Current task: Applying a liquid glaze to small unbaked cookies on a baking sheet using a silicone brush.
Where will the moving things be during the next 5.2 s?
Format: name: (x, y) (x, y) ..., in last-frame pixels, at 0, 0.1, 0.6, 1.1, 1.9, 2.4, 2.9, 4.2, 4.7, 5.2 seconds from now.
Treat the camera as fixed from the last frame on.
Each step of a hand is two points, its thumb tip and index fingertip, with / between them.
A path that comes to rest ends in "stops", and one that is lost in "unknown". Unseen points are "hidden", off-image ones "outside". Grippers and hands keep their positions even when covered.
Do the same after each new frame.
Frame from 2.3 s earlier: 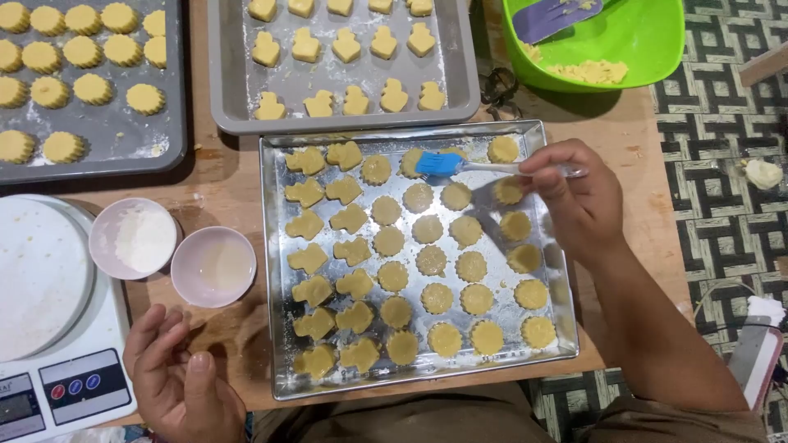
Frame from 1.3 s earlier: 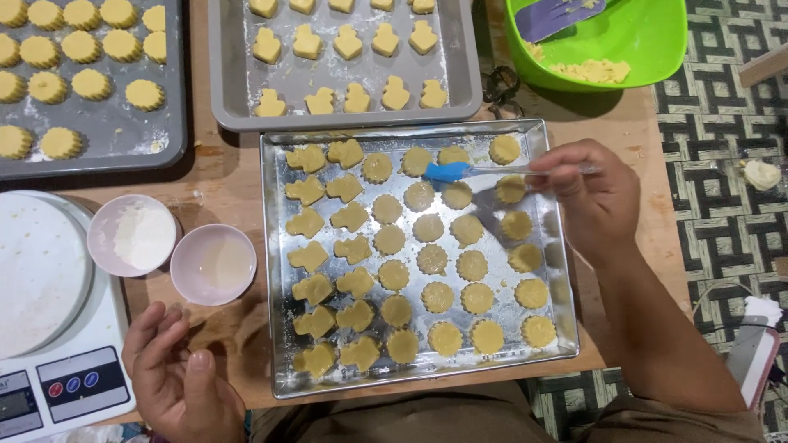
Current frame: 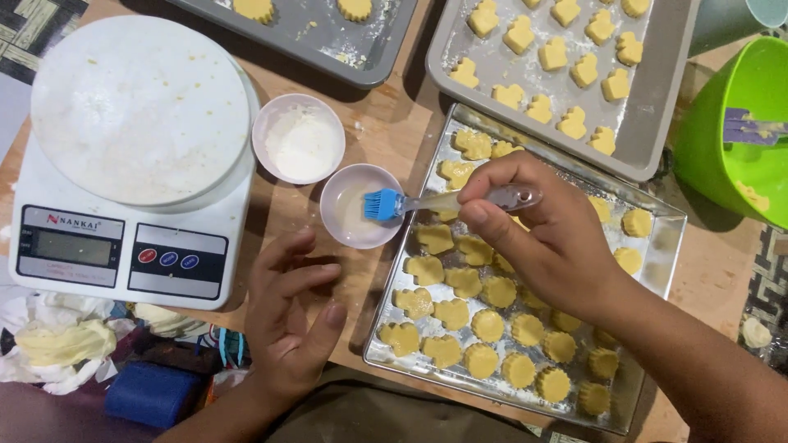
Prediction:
blue silicone brush with clear handle: (441, 202) (440, 201) (444, 204) (674, 185) (663, 395) (667, 384) (668, 391) (667, 376) (671, 381) (674, 381)
left hand: (338, 302)/(332, 271) (337, 302)/(333, 271) (337, 300)/(334, 270) (334, 300)/(328, 270) (337, 296)/(323, 269) (329, 306)/(307, 271) stops
right hand: (471, 207)/(469, 199) (465, 207)/(463, 200) (468, 237)/(463, 224) outside/(767, 204) (731, 355)/(701, 381) (752, 360)/(706, 373) (749, 365)/(706, 382) (741, 348)/(696, 366) (752, 355)/(706, 371) (756, 356)/(707, 373)

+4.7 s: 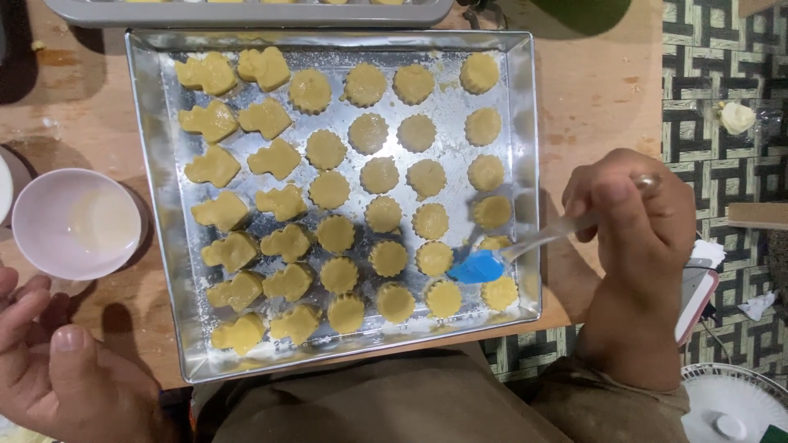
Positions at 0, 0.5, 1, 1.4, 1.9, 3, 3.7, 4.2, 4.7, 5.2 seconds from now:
blue silicone brush with clear handle: (538, 237) (533, 238) (529, 237) (511, 235) (506, 234) (522, 212) (514, 235) (542, 224) (540, 229) (535, 225)
right hand: (608, 170)/(576, 208) (604, 171)/(573, 211) (597, 167)/(568, 211) (554, 170)/(535, 204) (554, 167)/(535, 200) (599, 154)/(566, 181) (584, 186)/(558, 224) (624, 180)/(599, 218) (620, 180)/(597, 221) (610, 177)/(589, 215)

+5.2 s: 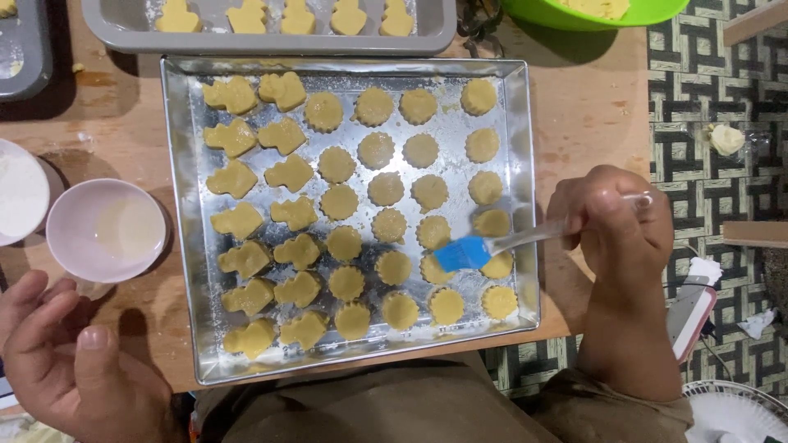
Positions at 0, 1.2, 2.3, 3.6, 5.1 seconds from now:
blue silicone brush with clear handle: (529, 235) (531, 169) (143, 210) (153, 226) (561, 74)
left hand: (102, 325)/(67, 304) (92, 319)/(72, 296) (103, 348)/(79, 321) (109, 348)/(88, 320) (94, 336)/(75, 313)
right hand: (596, 191)/(579, 226) (636, 154)/(589, 156) (178, 246)/(163, 228) (206, 265)/(174, 264) (663, 141)/(637, 94)

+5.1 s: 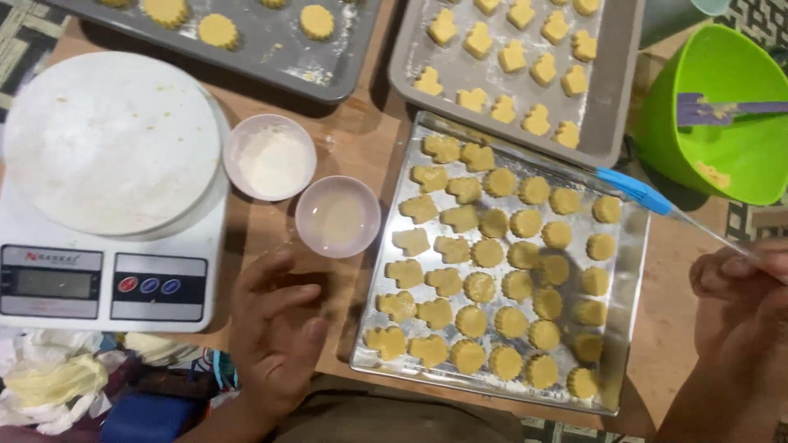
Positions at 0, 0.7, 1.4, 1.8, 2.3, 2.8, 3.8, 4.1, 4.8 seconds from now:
blue silicone brush with clear handle: (702, 228) (669, 321) (619, 337) (623, 343) (608, 334) (630, 325) (633, 301) (622, 315) (626, 299)
left hand: (317, 314)/(311, 291) (299, 321)/(279, 292) (291, 321)/(272, 296) stops
right hand: (787, 305)/(764, 263) (738, 306)/(697, 311) (648, 311)/(621, 330) (650, 323)/(631, 345) (636, 314)/(609, 339) (658, 303)/(636, 327) (677, 277)/(645, 296) (668, 286)/(640, 301) (668, 273)/(637, 287)

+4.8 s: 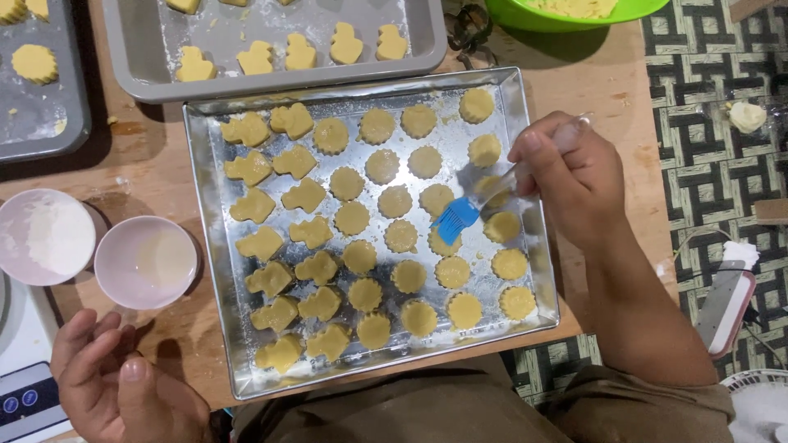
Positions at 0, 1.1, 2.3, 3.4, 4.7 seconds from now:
blue silicone brush with clear handle: (504, 183) (514, 176) (540, 178) (537, 185) (513, 202)
right hand: (531, 134)/(515, 164) (547, 137)/(528, 154) (576, 130)/(553, 164) (581, 126)/(557, 166) (543, 153)/(527, 188)

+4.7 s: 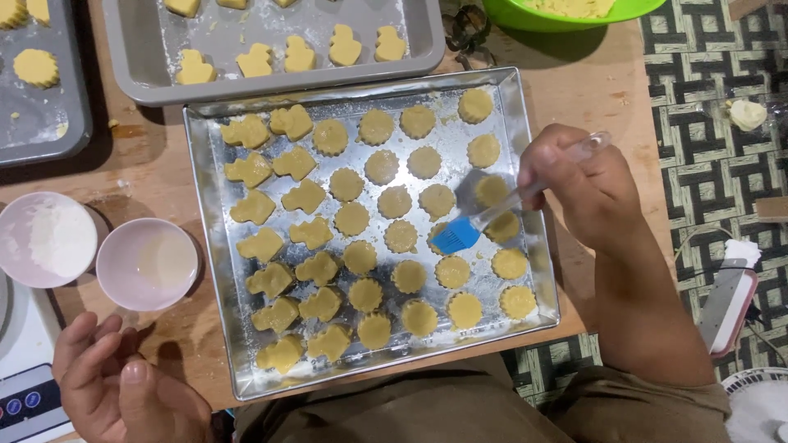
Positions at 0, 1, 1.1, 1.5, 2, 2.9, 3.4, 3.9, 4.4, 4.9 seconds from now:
blue silicone brush with clear handle: (511, 201) (510, 192) (517, 186) (503, 197) (499, 201) (549, 158) (530, 131) (547, 126) (538, 121) (533, 127)
shiny silver baking tray of cookies: (374, 230) (374, 230) (374, 230) (374, 230) (374, 230) (381, 229) (399, 224) (423, 234) (407, 230) (410, 230)
left hand: (137, 359)/(111, 341) (137, 360)/(111, 342) (140, 358)/(111, 341) (139, 359)/(111, 339) (138, 358)/(112, 340) (232, 330)/(211, 289) (261, 322)/(250, 260) (269, 263)/(270, 281) (223, 232)/(216, 184) (228, 231)/(222, 187)
right hand: (541, 151)/(525, 186) (539, 136)/(522, 172) (549, 130)/(530, 165) (531, 141)/(515, 176) (527, 152)/(508, 183) (597, 109)/(568, 139) (581, 107)/(536, 112) (602, 86)/(562, 106) (605, 79)/(559, 69) (603, 88)/(558, 73)

